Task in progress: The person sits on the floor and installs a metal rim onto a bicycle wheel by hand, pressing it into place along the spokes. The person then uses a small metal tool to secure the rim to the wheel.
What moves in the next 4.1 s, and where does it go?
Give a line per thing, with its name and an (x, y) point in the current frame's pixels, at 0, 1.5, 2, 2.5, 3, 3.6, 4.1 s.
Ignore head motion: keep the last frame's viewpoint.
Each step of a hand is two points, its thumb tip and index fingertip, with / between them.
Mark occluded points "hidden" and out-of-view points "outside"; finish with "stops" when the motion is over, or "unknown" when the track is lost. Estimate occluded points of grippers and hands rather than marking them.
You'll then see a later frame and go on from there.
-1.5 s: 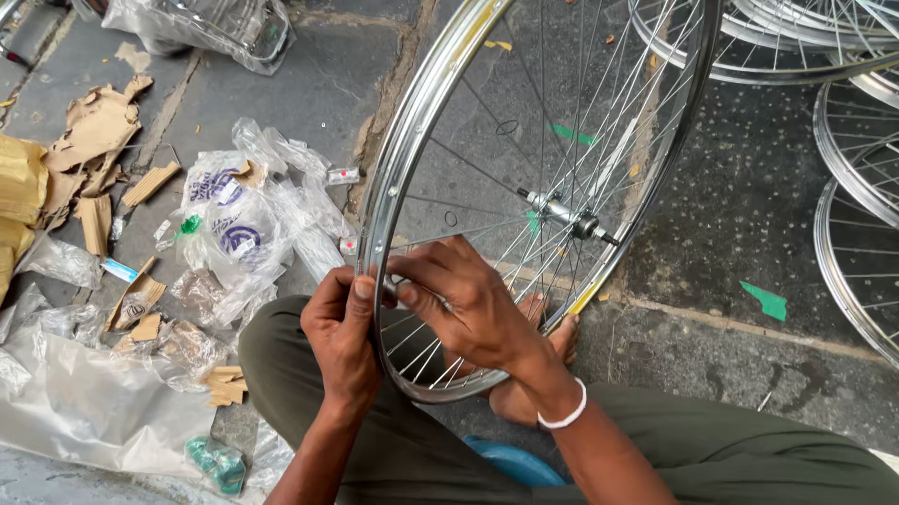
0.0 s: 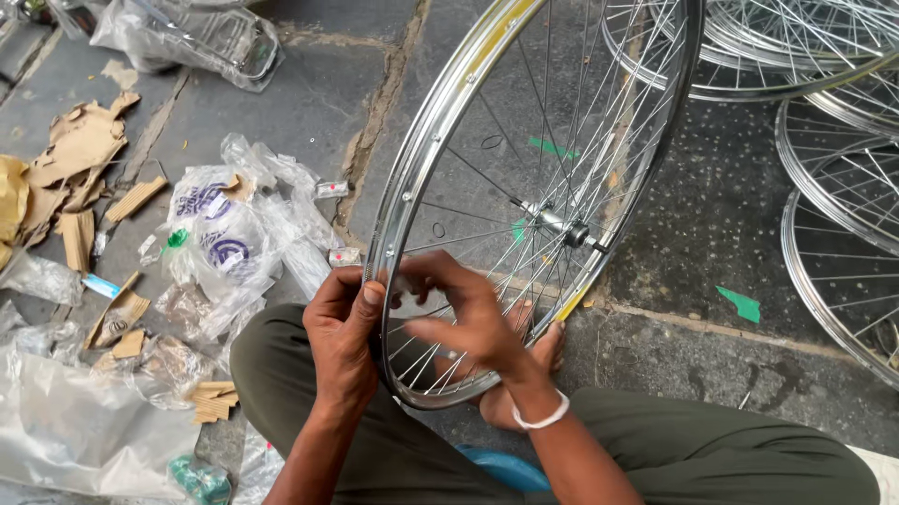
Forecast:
small round metal spoke wrench: (403, 286) (409, 307) (412, 309) (408, 307) (413, 308) (399, 315) (404, 319)
left hand: (375, 289)/(382, 279) (370, 309)/(385, 304) (374, 306)/(388, 298) (370, 303)/(381, 295) (381, 304)/(392, 297) (363, 317)/(378, 319) (366, 322)/(377, 312)
right hand: (405, 317)/(403, 282) (423, 320)/(414, 269) (405, 326)/(419, 277) (412, 329)/(410, 302) (416, 335)/(416, 291) (411, 352)/(401, 305) (413, 333)/(418, 310)

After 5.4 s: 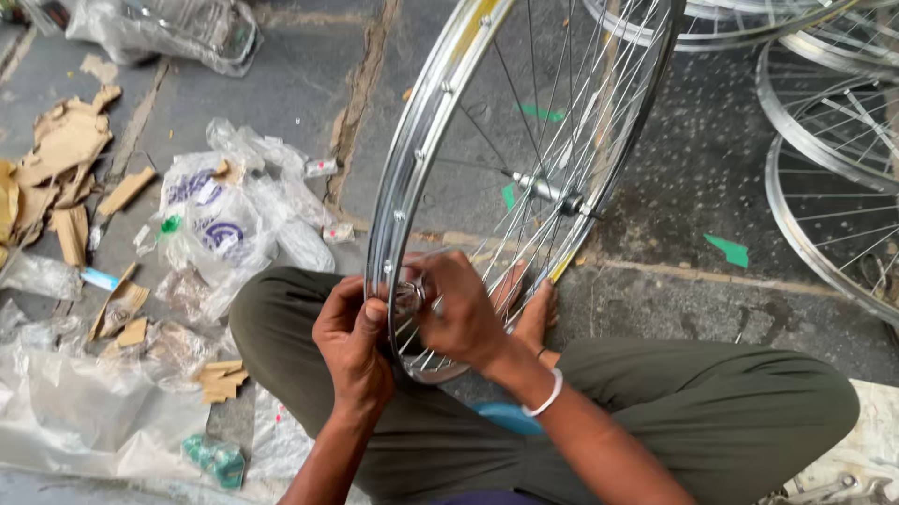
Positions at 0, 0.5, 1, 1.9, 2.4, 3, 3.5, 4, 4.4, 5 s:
small round metal spoke wrench: (409, 295) (469, 287) (405, 311) (415, 309) (418, 319) (420, 312) (434, 274) (389, 274) (389, 268) (397, 264)
left hand: (373, 307)/(377, 292) (358, 272)/(392, 301) (369, 314)/(382, 319) (383, 319)/(396, 307) (387, 321)/(401, 310) (388, 323)/(399, 314) (360, 269)/(372, 275) (354, 274)/(368, 268) (355, 277)/(362, 262) (364, 270)/(378, 265)
right hand: (410, 307)/(407, 277) (449, 297)/(465, 269) (418, 335)/(407, 288) (432, 323)/(430, 277) (418, 334)/(422, 309) (421, 331)/(428, 306) (423, 298)/(433, 271) (405, 291)/(395, 262) (397, 289)/(396, 254) (398, 280)/(398, 257)

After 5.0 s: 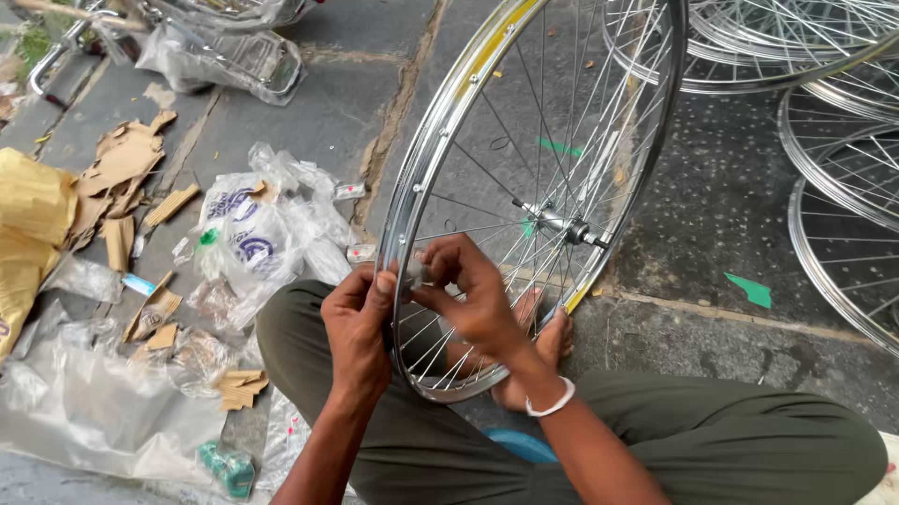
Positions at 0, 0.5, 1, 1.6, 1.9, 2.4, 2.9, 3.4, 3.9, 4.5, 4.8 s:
small round metal spoke wrench: (414, 276) (422, 285) (474, 250) (417, 304) (420, 307) (423, 310) (418, 307) (425, 307) (411, 314) (419, 319) (427, 321)
left hand: (384, 280)/(397, 277) (394, 285)/(399, 272) (389, 259)/(412, 282) (382, 302)/(396, 303) (387, 303)/(398, 299) (394, 309)/(401, 297) (391, 299)/(404, 294) (389, 300)/(395, 323) (376, 310)/(386, 305) (385, 314)/(396, 308) (395, 314)/(402, 308)
right hand: (415, 291)/(416, 270) (421, 300)/(414, 267) (457, 280)/(473, 249) (423, 335)/(419, 293) (420, 337)/(420, 291) (436, 323)/(429, 281) (429, 329)/(424, 301) (435, 326)/(433, 286) (413, 340)/(410, 304) (420, 343)/(416, 305) (429, 344)/(422, 306)

